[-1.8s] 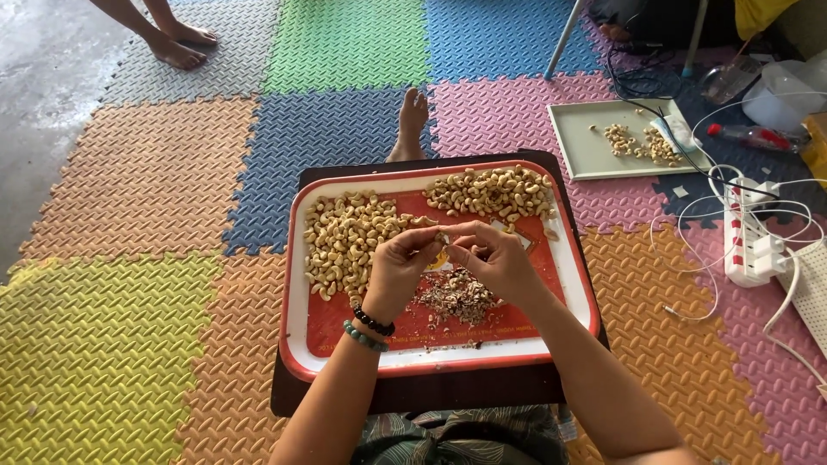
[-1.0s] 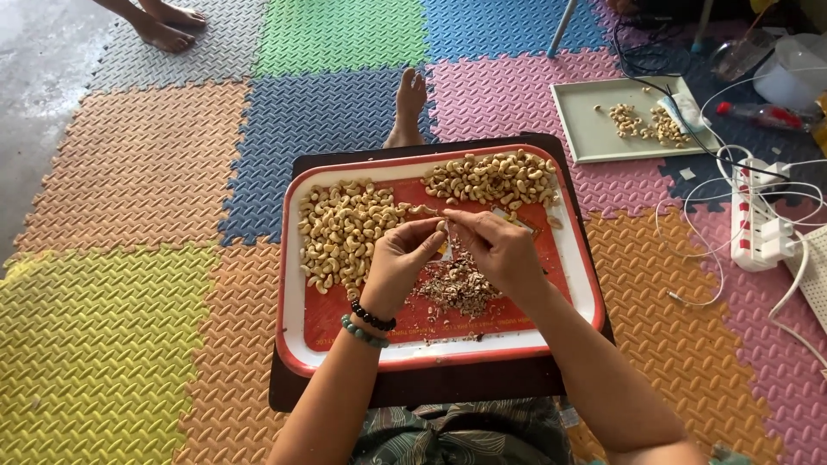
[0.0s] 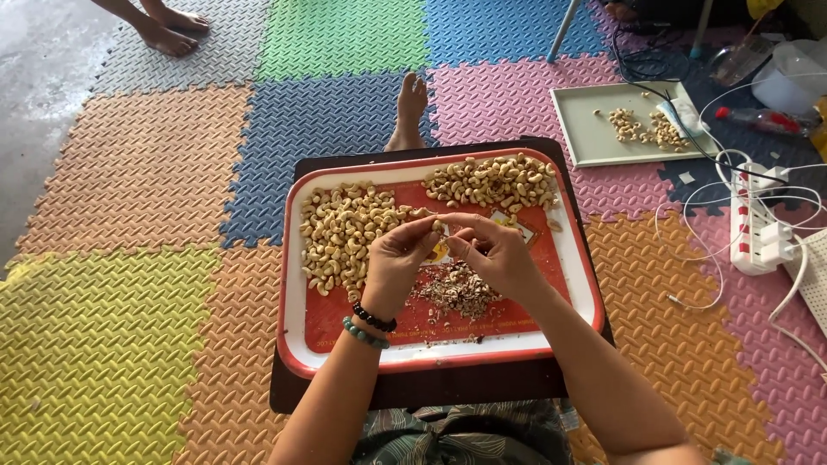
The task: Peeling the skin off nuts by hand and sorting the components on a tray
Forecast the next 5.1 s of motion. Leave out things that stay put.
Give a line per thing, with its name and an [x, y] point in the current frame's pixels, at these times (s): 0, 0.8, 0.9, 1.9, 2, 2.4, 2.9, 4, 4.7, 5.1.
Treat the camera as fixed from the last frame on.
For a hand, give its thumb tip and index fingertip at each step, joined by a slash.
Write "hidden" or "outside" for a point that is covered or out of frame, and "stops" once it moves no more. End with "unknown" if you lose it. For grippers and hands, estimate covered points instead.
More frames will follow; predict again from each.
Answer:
small dark peeling knife: [476, 243] [471, 239] [470, 239] [475, 241] [477, 241] [476, 240] [473, 242] [519, 220] [488, 231] [486, 237]
cashew nut: hidden hidden hidden hidden hidden hidden hidden hidden [456, 234] [439, 226]
left hand: [436, 236]/[433, 218] [436, 235]/[438, 223] [437, 235]/[439, 222] [434, 231]/[439, 216] [439, 234]/[442, 218] [432, 230]/[439, 220] [437, 232]/[441, 222] [445, 246]/[437, 257] [453, 240]/[457, 227] [429, 226]/[431, 216]
right hand: [449, 239]/[443, 214] [451, 235]/[441, 218] [452, 236]/[442, 219] [450, 232]/[443, 217] [450, 231]/[442, 219] [452, 232]/[445, 224] [451, 232]/[442, 221] [510, 229]/[496, 191] [457, 245]/[460, 196] [458, 231]/[446, 207]

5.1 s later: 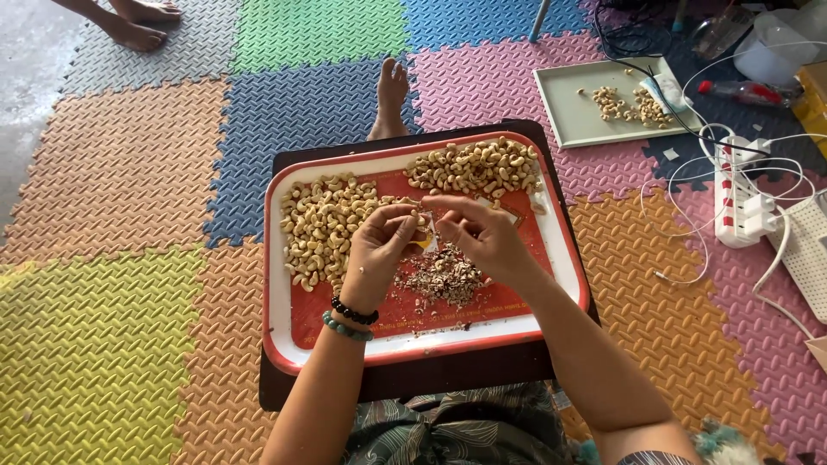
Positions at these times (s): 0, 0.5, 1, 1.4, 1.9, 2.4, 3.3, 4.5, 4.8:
small dark peeling knife: [468, 227] [460, 232] [452, 233] [459, 236] [455, 236] [454, 230] [456, 239] [465, 230] [504, 196]
left hand: [411, 219]/[414, 209] [418, 228]/[417, 206] [421, 231]/[419, 212] [419, 231]/[417, 211] [423, 232]/[421, 216] [429, 232]/[419, 214] [423, 233]/[410, 224] [432, 234]/[422, 228] [397, 219]/[388, 203]
right hand: [440, 223]/[427, 199] [429, 229]/[423, 204] [428, 225]/[422, 207] [429, 233]/[425, 209] [433, 230]/[423, 211] [437, 221]/[426, 206] [428, 233]/[421, 220] [437, 224]/[431, 217] [482, 192]/[485, 165]

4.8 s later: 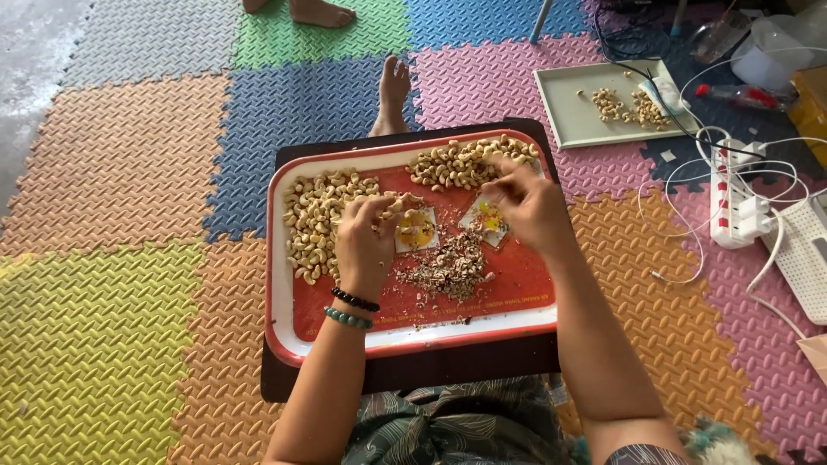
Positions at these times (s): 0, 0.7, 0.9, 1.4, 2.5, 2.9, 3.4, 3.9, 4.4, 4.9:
small dark peeling knife: [508, 192] [496, 200] [471, 219] [463, 215] [458, 230] stops
cashew nut: hidden hidden [438, 221] [411, 213] [425, 213] [424, 212] [424, 213] stops
left hand: [401, 214]/[392, 198] [431, 227]/[431, 211] [434, 224]/[435, 216] [404, 216]/[403, 201] [422, 219]/[419, 206] [425, 220]/[415, 202] [427, 221]/[412, 202] stops
right hand: [486, 189]/[489, 162] [470, 214]/[470, 170] [439, 235]/[441, 182] [439, 210]/[441, 171] [437, 218]/[426, 207] [436, 217]/[428, 202] [437, 217]/[431, 205] [438, 220]/[431, 208] [439, 221]/[430, 212] [439, 226]/[431, 216]

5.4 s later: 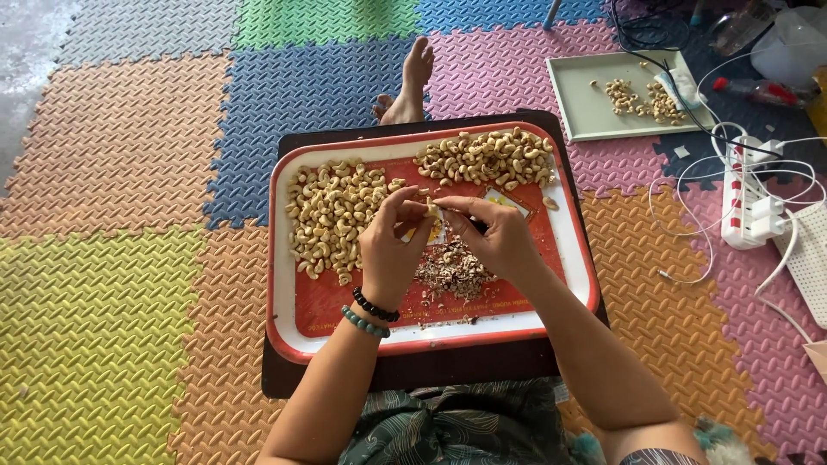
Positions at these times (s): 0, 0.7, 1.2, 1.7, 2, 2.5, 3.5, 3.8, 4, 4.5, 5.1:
small dark peeling knife: [474, 223] [475, 221] [486, 213] [546, 185] [484, 214] [476, 219] [470, 223] [471, 222] [473, 223] [478, 218] [467, 222]
cashew nut: hidden hidden hidden hidden [450, 214] [433, 200] stops
left hand: [432, 217]/[413, 185] [412, 203]/[419, 191] [410, 206]/[411, 195] [426, 214]/[428, 200] [444, 221]/[453, 209] [429, 213]/[429, 193] [430, 214]/[425, 191] [433, 216]/[428, 193] stops
right hand: [445, 215]/[439, 203] [447, 213]/[437, 192] [457, 203]/[451, 179] [531, 205]/[528, 170] [450, 231]/[448, 177] [448, 217]/[440, 189] [446, 216]/[436, 200] [446, 213]/[438, 203] [444, 214]/[439, 207] [450, 209]/[440, 189] [445, 217]/[435, 195]

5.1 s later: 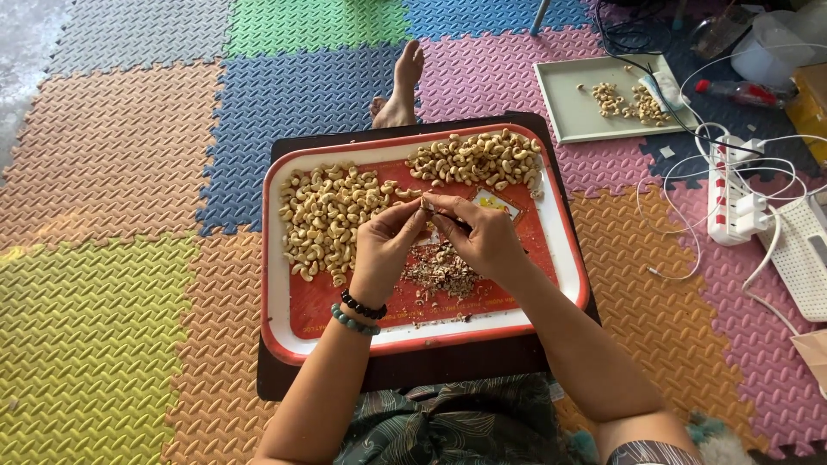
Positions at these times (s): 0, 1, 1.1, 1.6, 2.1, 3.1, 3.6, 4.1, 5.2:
right hand: [435, 217]/[425, 196] [440, 211]/[431, 200] [440, 212]/[433, 199] [438, 215]/[427, 195] [433, 217]/[421, 204] [432, 218]/[421, 208] [434, 215]/[423, 203] [439, 224]/[427, 216] [431, 226]/[423, 197]

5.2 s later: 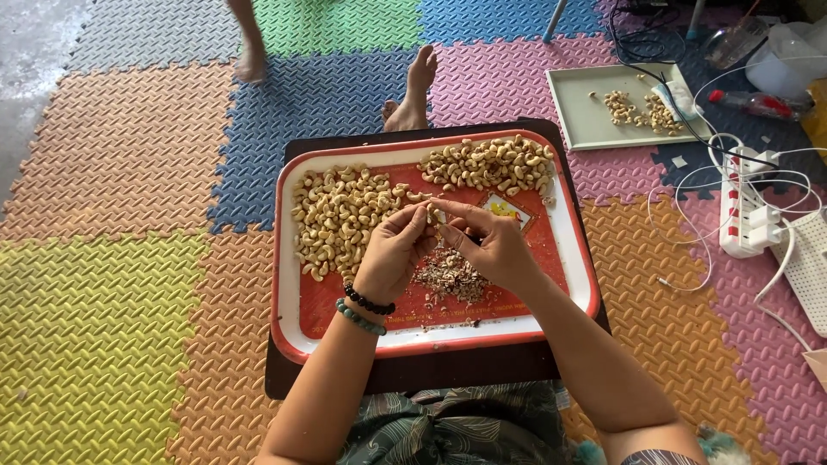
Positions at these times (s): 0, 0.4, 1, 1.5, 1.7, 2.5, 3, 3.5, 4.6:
small dark peeling knife: [470, 234] [463, 230] [465, 230] [471, 227] [469, 226] [468, 231] [465, 230] [468, 234] [562, 184]
left hand: [420, 210]/[429, 202] [422, 212]/[430, 204] [422, 213]/[431, 206] [422, 209]/[431, 197] [426, 211]/[431, 199] [424, 212]/[426, 199] [425, 214]/[431, 202] [426, 216]/[432, 206] [379, 201]/[374, 174]
right hand: [442, 229]/[435, 200] [439, 224]/[430, 203] [442, 218]/[429, 200] [446, 219]/[439, 194] [443, 220]/[437, 198] [443, 224]/[433, 201] [446, 217]/[435, 207] [445, 220]/[432, 208] [548, 197]/[553, 158]

